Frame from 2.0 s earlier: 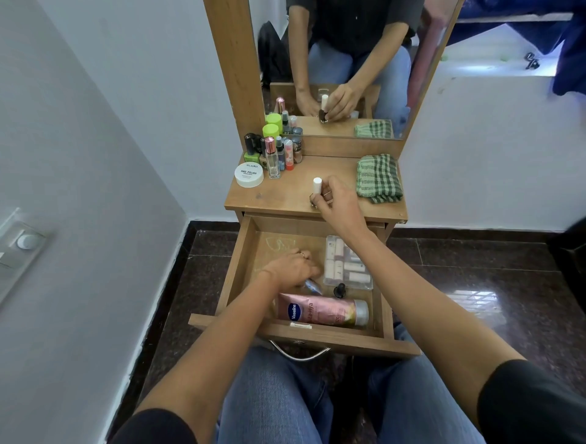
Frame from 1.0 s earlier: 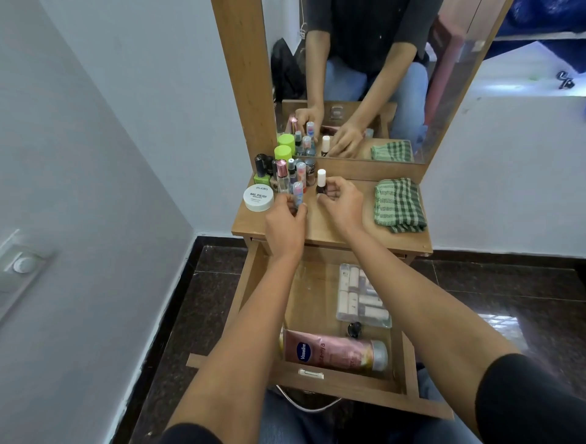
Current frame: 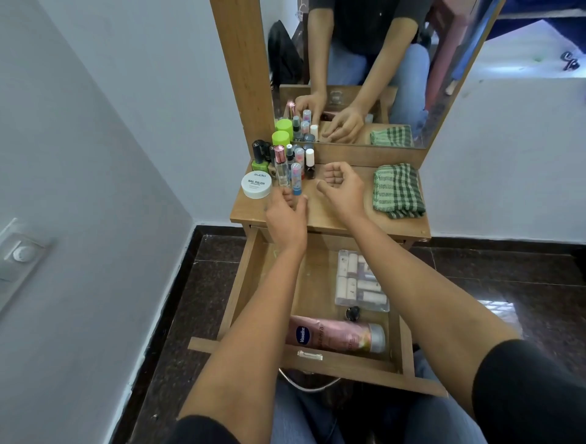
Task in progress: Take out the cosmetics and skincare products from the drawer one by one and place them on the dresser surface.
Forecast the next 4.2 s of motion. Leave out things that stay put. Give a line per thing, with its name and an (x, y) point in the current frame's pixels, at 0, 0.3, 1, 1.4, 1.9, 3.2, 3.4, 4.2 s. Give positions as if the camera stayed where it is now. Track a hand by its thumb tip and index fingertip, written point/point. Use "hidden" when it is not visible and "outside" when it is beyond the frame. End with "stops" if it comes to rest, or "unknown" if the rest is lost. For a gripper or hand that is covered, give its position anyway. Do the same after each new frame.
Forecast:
yellow lip balm: (281, 321) (281, 321) (280, 322) (278, 326) (276, 275) (273, 182) stops
small bottle with black cap: (353, 314) (353, 314) (354, 314) (351, 314) (335, 288) (305, 180) stops
left hand: (304, 195)/(293, 193) (301, 238)/(286, 229) (267, 311)/(282, 297) (270, 318)/(277, 309) (274, 271)/(272, 267) (275, 195)/(272, 186) (276, 195)/(272, 187) (279, 208)/(267, 203)
right hand: (320, 183)/(325, 172) (327, 220)/(327, 210) (364, 316)/(346, 305) (354, 320)/(342, 308) (331, 296)/(333, 289) (303, 194)/(309, 180) (302, 193)/(309, 181) (312, 196)/(321, 181)

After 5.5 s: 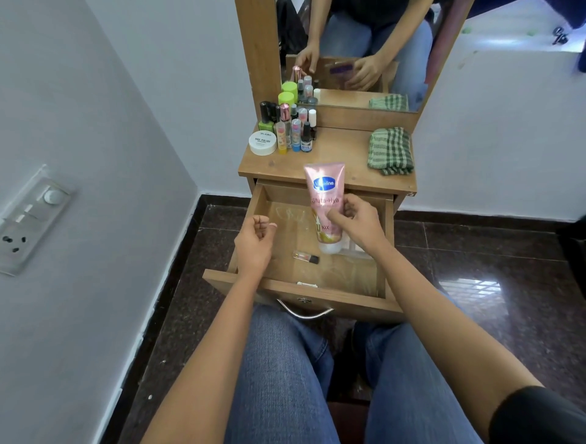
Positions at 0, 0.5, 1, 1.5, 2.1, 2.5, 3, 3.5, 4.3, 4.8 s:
pink Vaseline tube: (327, 207) (338, 119) (335, 96) stops
small lipstick with clear cap: (307, 257) (307, 257) (307, 257) (307, 257) (301, 233) (320, 143) (315, 136) stops
clear plastic cosmetics box: (354, 246) (354, 246) (354, 246) (354, 246) (354, 246) (354, 246) (354, 246) (354, 246) (359, 225) (348, 197)
left hand: (271, 222)/(267, 219) (291, 223)/(288, 218) (291, 224)/(289, 218) (286, 229)/(285, 225) (279, 224)/(278, 221) (277, 221)/(276, 218) (279, 222)/(280, 220) (297, 225)/(295, 221) (339, 235)/(343, 239) (320, 210)/(323, 212)
right hand: (329, 214)/(332, 209) (333, 130)/(343, 127) (332, 112)/(344, 104) (336, 160)/(340, 152) (306, 237)/(308, 235) (314, 154)/(317, 149) (315, 147)/(317, 141) (352, 232)/(349, 232) (357, 245)/(361, 239) (355, 215)/(351, 215)

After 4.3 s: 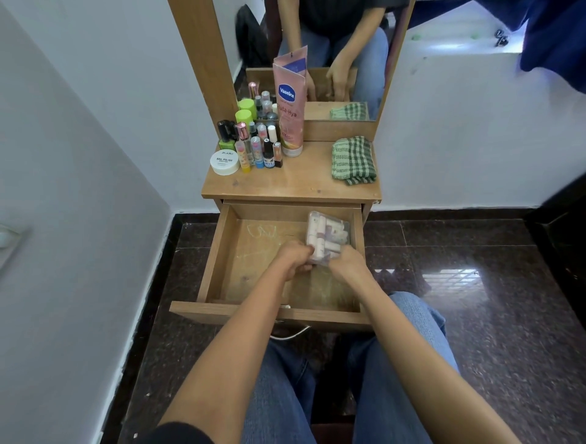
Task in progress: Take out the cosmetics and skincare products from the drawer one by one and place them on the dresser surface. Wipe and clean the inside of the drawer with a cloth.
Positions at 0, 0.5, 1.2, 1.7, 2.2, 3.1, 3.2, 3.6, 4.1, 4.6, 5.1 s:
clear plastic cosmetics box: (328, 238) (310, 215) (306, 186) (307, 182) (309, 179) stops
green checked cloth: (353, 160) (353, 160) (353, 160) (351, 153) (366, 174) (320, 250) (316, 245) (317, 247) (325, 239) (331, 241) (332, 241)
left hand: (312, 249)/(316, 252) (287, 228)/(290, 229) (296, 209)/(281, 189) (312, 206)/(300, 187) (312, 201)/(304, 183) (262, 259)/(245, 242) (266, 267)/(245, 247) (270, 272)/(246, 249) (245, 264)/(231, 249) (243, 266)/(232, 254) (242, 267)/(233, 256)
right hand: (329, 258)/(334, 250) (321, 231)/(319, 230) (313, 209)/(327, 184) (352, 159)/(371, 156) (377, 178)/(381, 174) (329, 243)/(326, 234) (326, 240)/(325, 225) (333, 247)/(322, 224) (310, 252)/(330, 232) (314, 251)/(337, 232) (319, 261)/(337, 233)

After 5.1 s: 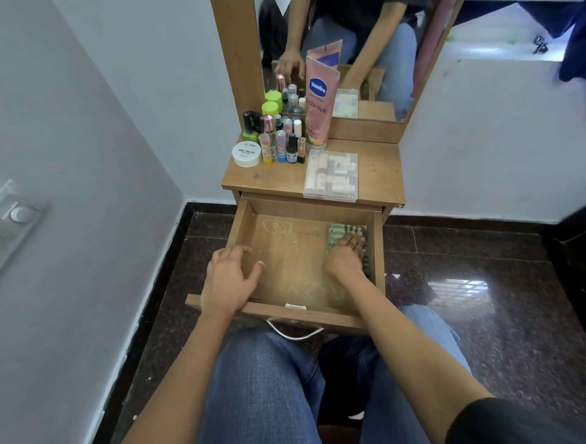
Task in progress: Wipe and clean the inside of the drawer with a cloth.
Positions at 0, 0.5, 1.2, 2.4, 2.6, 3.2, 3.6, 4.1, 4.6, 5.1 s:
green checked cloth: (348, 242) (348, 243) (335, 246) (311, 249) (317, 238) (295, 242) (298, 236) (302, 249) (276, 259) (272, 230)
left hand: (259, 260)/(249, 249) (258, 261)/(249, 250) (258, 260)/(247, 250) (246, 262)/(238, 244) stops
right hand: (334, 261)/(354, 233) (340, 254)/(355, 234) (327, 262)/(337, 231) (314, 265)/(307, 234) (315, 253)/(314, 222) (295, 257)/(288, 226) (297, 248)/(293, 220) (307, 263)/(298, 235) (278, 275)/(266, 247) (274, 243)/(261, 218)

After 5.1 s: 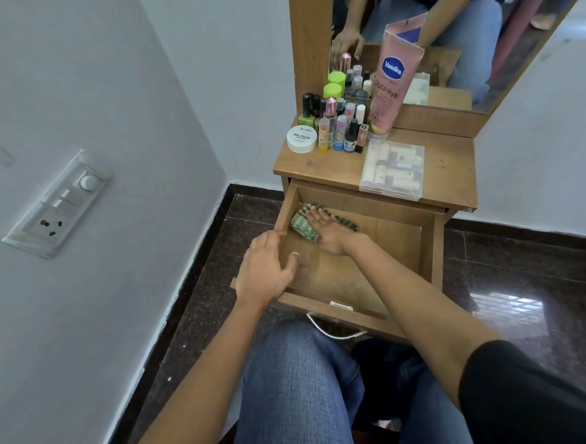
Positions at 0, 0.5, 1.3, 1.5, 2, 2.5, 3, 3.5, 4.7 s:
green checked cloth: (318, 222) (330, 233) (314, 250) (318, 259) (319, 220) (311, 260) (314, 227) (368, 231) (321, 218)
right hand: (319, 236)/(308, 208) (340, 242)/(321, 216) (313, 265)/(289, 239) (331, 266)/(296, 247) (319, 232)/(299, 205) (313, 280)/(284, 253) (318, 237)/(298, 213) (374, 239)/(355, 213) (313, 236)/(301, 207)

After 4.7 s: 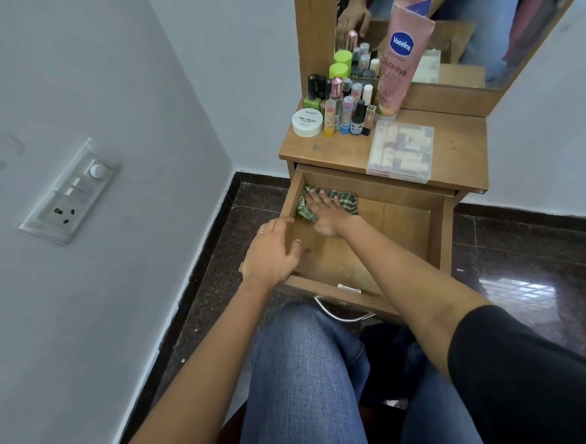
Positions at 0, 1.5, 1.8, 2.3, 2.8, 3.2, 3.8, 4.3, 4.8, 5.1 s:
green checked cloth: (327, 203) (312, 248) (350, 257) (313, 248) (321, 250) (398, 270) (313, 247) (331, 218) (352, 259) (310, 246)
left hand: (296, 240)/(291, 219) (278, 233)/(286, 216) stops
right hand: (320, 221)/(307, 192) (322, 263)/(293, 264) (367, 276)/(338, 281) (316, 269)/(294, 266) (326, 274)/(314, 276) (415, 295)/(378, 290) (318, 267)/(290, 261) (324, 233)/(311, 217) (368, 276)/(331, 274) (315, 266)/(293, 265)

